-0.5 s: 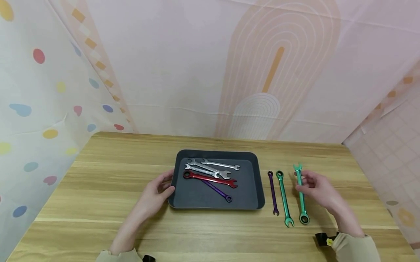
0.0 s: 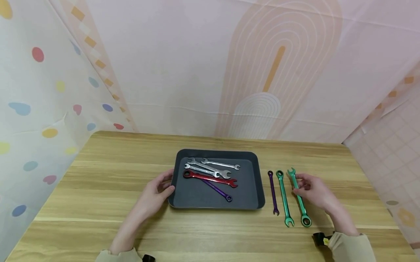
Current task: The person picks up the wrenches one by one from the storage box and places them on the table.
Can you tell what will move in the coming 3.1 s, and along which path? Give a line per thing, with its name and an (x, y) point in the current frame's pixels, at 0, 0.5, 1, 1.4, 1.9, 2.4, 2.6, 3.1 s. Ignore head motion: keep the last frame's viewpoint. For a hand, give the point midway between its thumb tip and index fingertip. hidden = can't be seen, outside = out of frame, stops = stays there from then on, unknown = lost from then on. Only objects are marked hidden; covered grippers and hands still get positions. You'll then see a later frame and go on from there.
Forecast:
right hand: (283, 183) (282, 184) (282, 184) (282, 185) (282, 183) (275, 173) (268, 174) (240, 176)

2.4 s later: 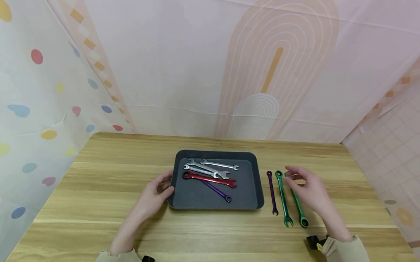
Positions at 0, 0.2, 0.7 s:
right hand: (274, 173) (267, 174) (239, 176)

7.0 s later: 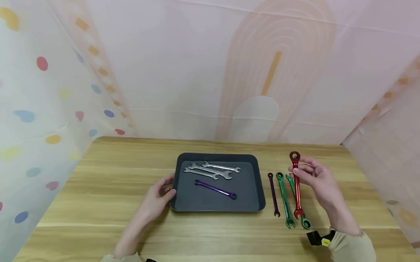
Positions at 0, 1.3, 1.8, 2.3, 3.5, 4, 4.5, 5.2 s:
red ratchet wrench: (297, 186) (313, 198) (310, 200) stops
right hand: (283, 165) (294, 177) (295, 179) (292, 179) (294, 175) (281, 170) (261, 175) (243, 181)

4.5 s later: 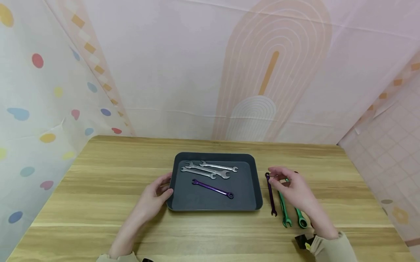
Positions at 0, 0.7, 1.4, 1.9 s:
right hand: (258, 174) (241, 181) (210, 176) (198, 174)

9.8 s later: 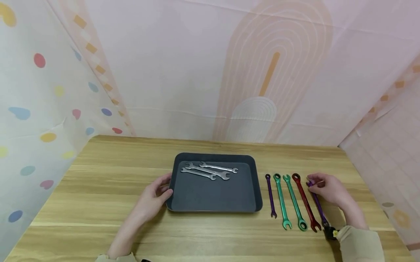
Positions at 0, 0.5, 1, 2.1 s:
right hand: (298, 181) (298, 174) (277, 171) (239, 177)

